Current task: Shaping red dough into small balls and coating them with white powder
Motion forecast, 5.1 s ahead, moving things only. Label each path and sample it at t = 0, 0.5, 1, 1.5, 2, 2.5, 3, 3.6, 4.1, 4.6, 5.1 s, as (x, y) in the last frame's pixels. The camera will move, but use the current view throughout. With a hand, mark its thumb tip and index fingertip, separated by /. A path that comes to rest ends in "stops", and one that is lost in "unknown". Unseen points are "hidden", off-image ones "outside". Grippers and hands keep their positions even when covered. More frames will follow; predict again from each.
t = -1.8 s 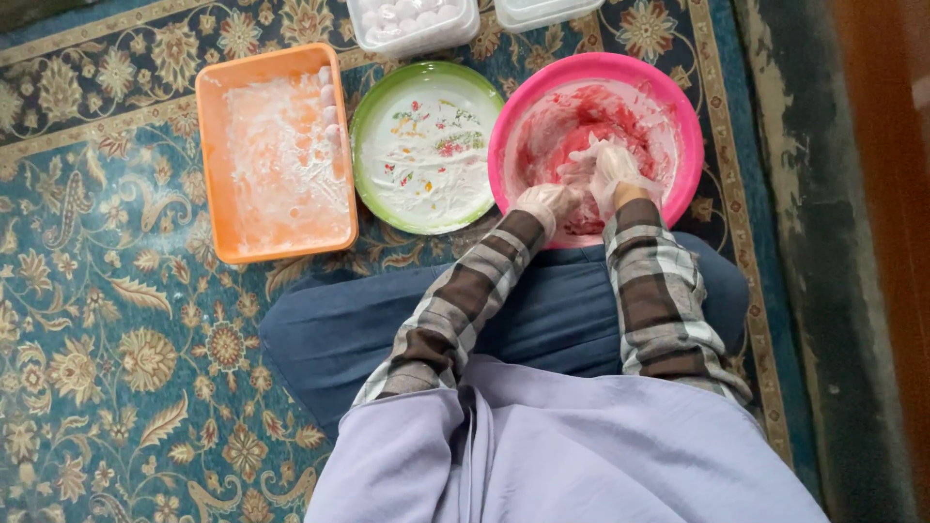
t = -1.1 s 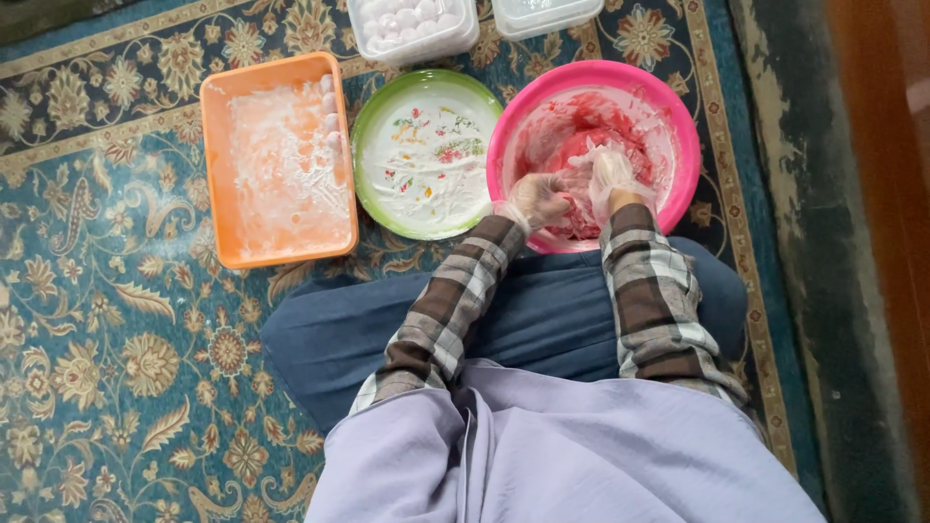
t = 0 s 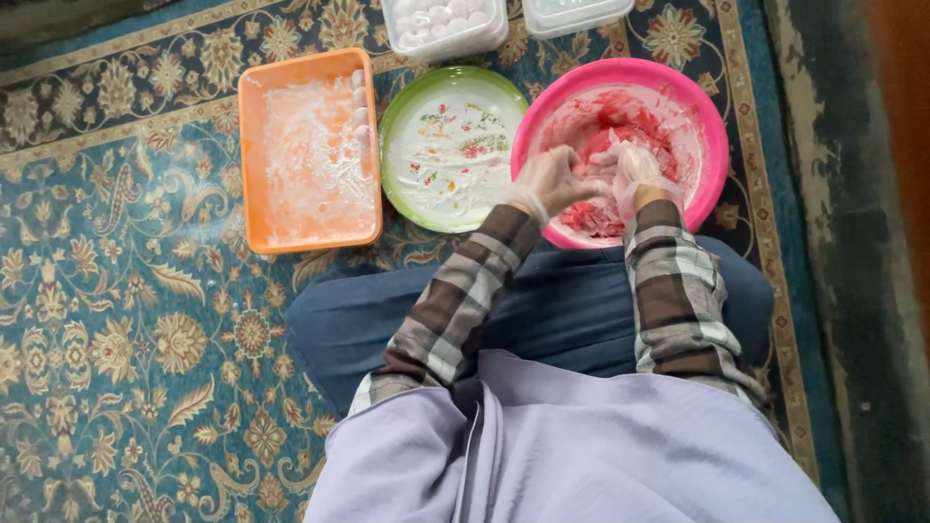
small piece of red dough: hidden hidden (532, 134) (469, 188) (460, 201) (458, 197) (467, 192) (439, 193) (437, 196) (439, 189) (443, 189)
left hand: (605, 192)/(580, 171) (597, 207)/(584, 198) (537, 133)/(540, 136) (481, 193)/(482, 186) (464, 199)/(464, 201) (455, 190)/(456, 192) (444, 189)/(444, 190) (465, 199)/(447, 194) (457, 189)/(451, 194) (466, 193)/(456, 187) (458, 192)/(450, 188)
right hand: (602, 155)/(606, 142) (593, 162)/(603, 141) (597, 147)/(581, 152) (484, 181)/(475, 167) (458, 200)/(458, 191) (461, 192)/(470, 187) (483, 186)/(487, 180) (442, 205)/(446, 190) (475, 188)/(476, 177) (444, 194)/(450, 178) (479, 188)/(475, 183)

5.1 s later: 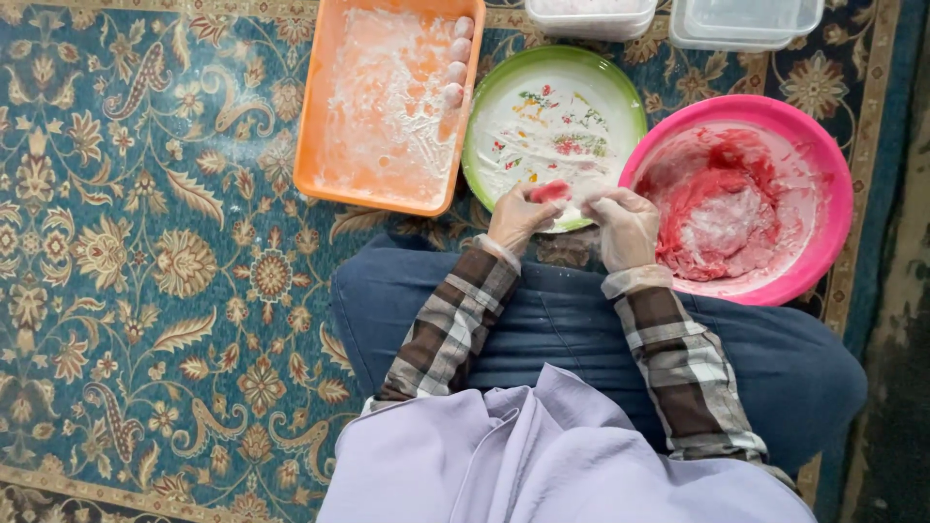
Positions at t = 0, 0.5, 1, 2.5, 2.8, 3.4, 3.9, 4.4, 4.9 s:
small piece of red dough: (548, 192) (555, 195) (561, 203) (565, 188) (562, 194) (541, 191) (565, 202) (568, 213) (573, 205)
left hand: (569, 202)/(552, 192) (568, 203)/(559, 187) (561, 192)/(556, 195) (562, 188)/(558, 190) (559, 191)/(555, 193) (555, 187)/(555, 190) (580, 206)/(572, 193) (562, 206)/(555, 195) (553, 199)/(543, 190)
right hand: (590, 204)/(589, 197) (564, 198)/(567, 190) (576, 201)/(576, 192) (600, 202)/(592, 200) (582, 202)/(580, 194) (569, 213)/(555, 203) (561, 205)/(567, 194) (573, 216)/(583, 203) (603, 208)/(609, 194)

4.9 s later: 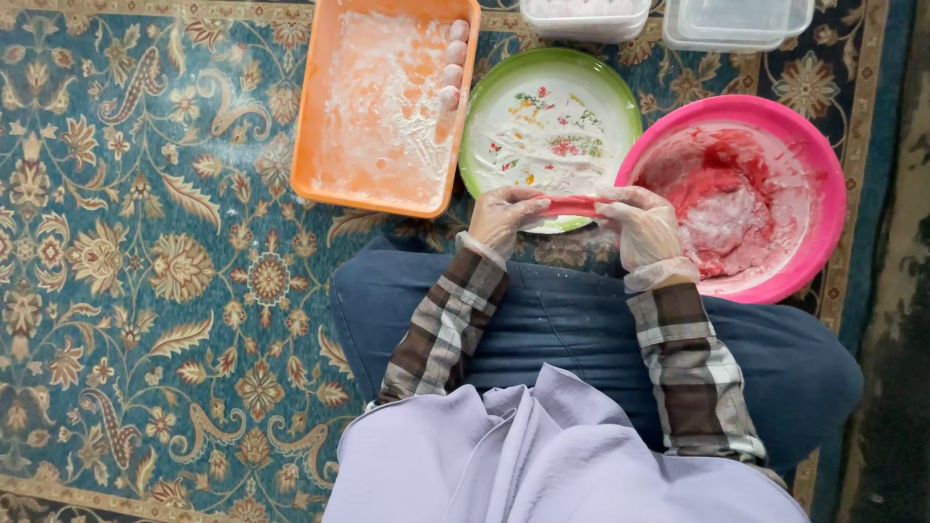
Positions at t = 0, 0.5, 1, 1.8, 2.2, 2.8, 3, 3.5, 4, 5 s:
small piece of red dough: (570, 206) (574, 195) (551, 193) (569, 205) (572, 199) (550, 184) (559, 200) (569, 212) (569, 213) (570, 193)
left hand: (549, 201)/(540, 192) (573, 201)/(573, 187) (562, 196)/(554, 185) (552, 204)/(545, 196) (540, 198)/(532, 189) (560, 190)/(552, 179) (564, 195)/(562, 185) (580, 220)/(576, 206) (561, 206)/(555, 200) (554, 189)/(547, 181)
right hand: (599, 209)/(604, 195) (573, 206)/(578, 191) (570, 208)/(566, 187) (594, 212)/(593, 191) (612, 202)/(606, 187) (598, 195)/(565, 189) (590, 200)/(589, 179) (560, 209)/(567, 199) (586, 216)/(588, 209) (591, 191)/(581, 185)

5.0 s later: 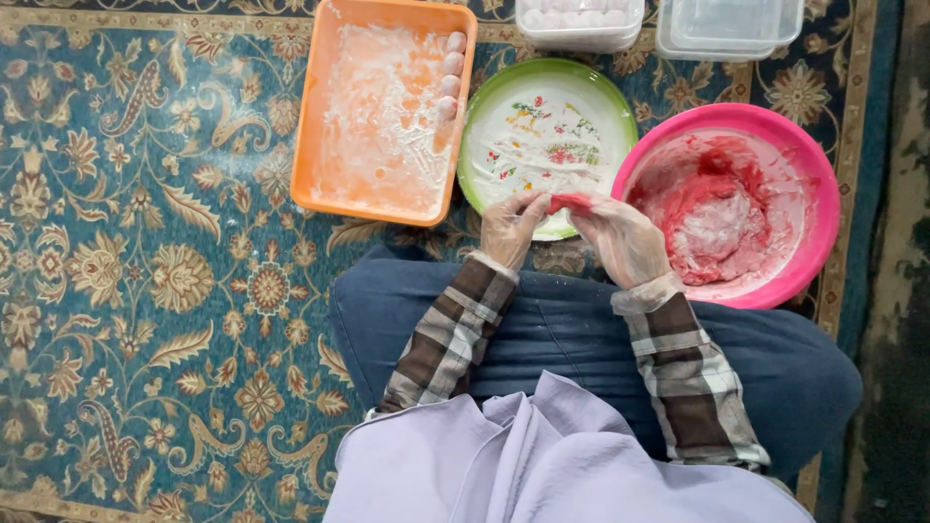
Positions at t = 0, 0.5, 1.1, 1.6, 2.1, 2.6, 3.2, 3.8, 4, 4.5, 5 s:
small piece of red dough: (568, 202) (547, 198) (553, 204) (555, 199) (549, 201) (562, 210) (569, 218) (571, 217) (566, 211) (557, 209) (535, 191)
left hand: (552, 198)/(545, 190) (564, 209)/(544, 188) (569, 211)/(558, 196) (564, 204)/(551, 196) (565, 210)/(547, 197) (569, 211)/(563, 201) (562, 225)/(555, 211) (547, 218)/(540, 205) (548, 210)/(538, 200) (534, 196)/(522, 191) (524, 192)/(513, 189)
right hand: (589, 200)/(579, 194) (596, 195)/(551, 192) (595, 202)/(595, 203) (556, 220)/(568, 199) (565, 213)/(575, 196) (566, 208)/(565, 202) (575, 221)/(590, 218) (586, 217)/(592, 207) (586, 213)/(586, 204) (595, 213)/(575, 195) (606, 221)/(619, 220)

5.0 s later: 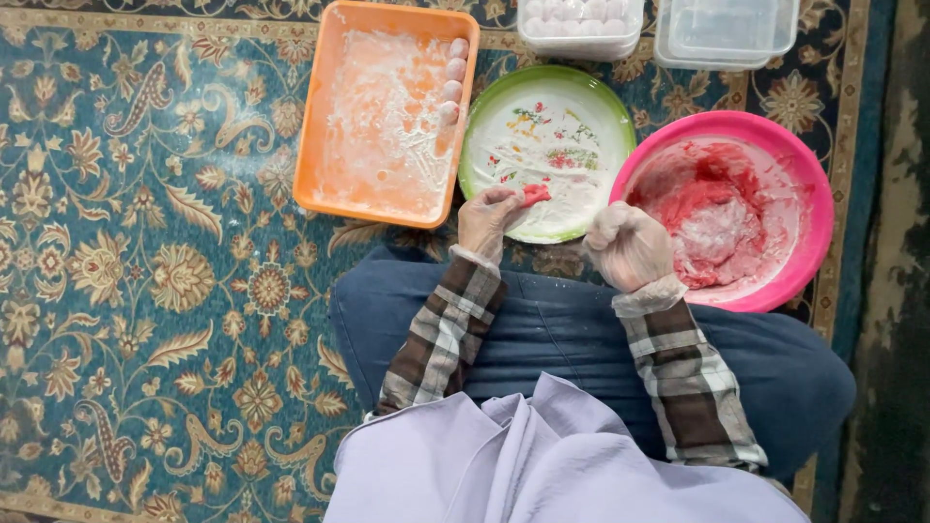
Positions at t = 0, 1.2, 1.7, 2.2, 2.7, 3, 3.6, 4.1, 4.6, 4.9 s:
small piece of red dough: (535, 195) (567, 217) (570, 210) (556, 198) (563, 219) (563, 219) (571, 208) (547, 204) (564, 217) (568, 220)
left hand: (524, 196)/(513, 193) (551, 213)/(529, 212) (543, 206)/(523, 205) (574, 215)/(565, 202) (561, 217)/(556, 207) (568, 223)/(557, 209) (537, 202)/(526, 197) (564, 211)/(546, 192) (565, 219)/(557, 207) (556, 215)/(550, 207)
right hand: (605, 225)/(617, 224) (592, 205)/(592, 208) (612, 203)/(613, 196) (570, 214)/(565, 197) (585, 207)/(577, 194) (574, 212)/(576, 212) (609, 200)/(615, 190) (574, 211)/(567, 201) (564, 217)/(566, 208) (572, 218)/(578, 211)

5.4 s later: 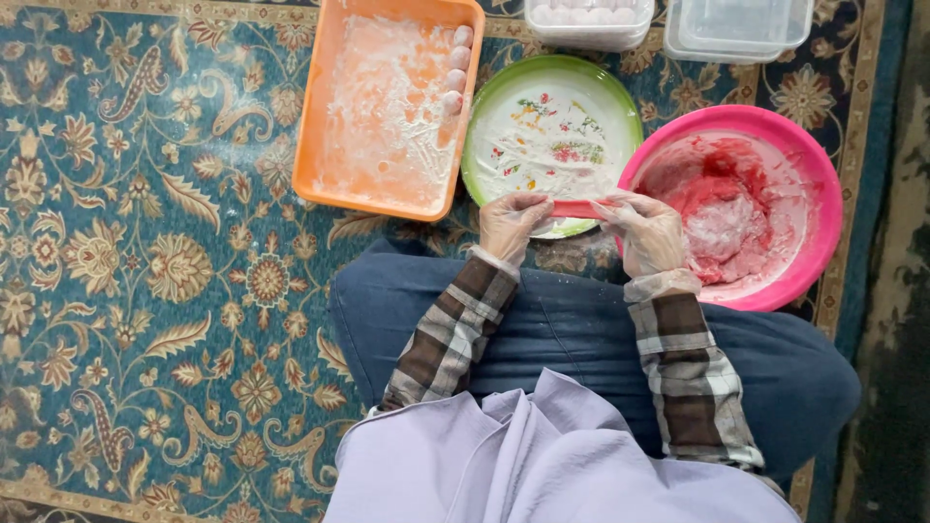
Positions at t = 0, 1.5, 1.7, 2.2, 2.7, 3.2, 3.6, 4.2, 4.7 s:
small piece of red dough: (574, 209) (566, 219) (570, 215) (573, 205) (555, 198) (566, 209) (572, 215) (575, 208) (574, 200)
left hand: (552, 202)/(545, 195) (565, 210)/(556, 202) (556, 203)/(547, 198) (543, 194)/(535, 193) (567, 206)/(552, 184) (569, 209)/(563, 196) (566, 211)/(560, 207) (555, 204)/(549, 199) (552, 199)/(544, 192)
right hand: (604, 207)/(608, 194) (574, 211)/(579, 202) (587, 204)/(594, 196) (604, 191)/(607, 184) (585, 202)/(574, 184) (570, 214)/(573, 196) (575, 211)/(582, 210) (599, 200)/(604, 199) (606, 199)/(605, 195)

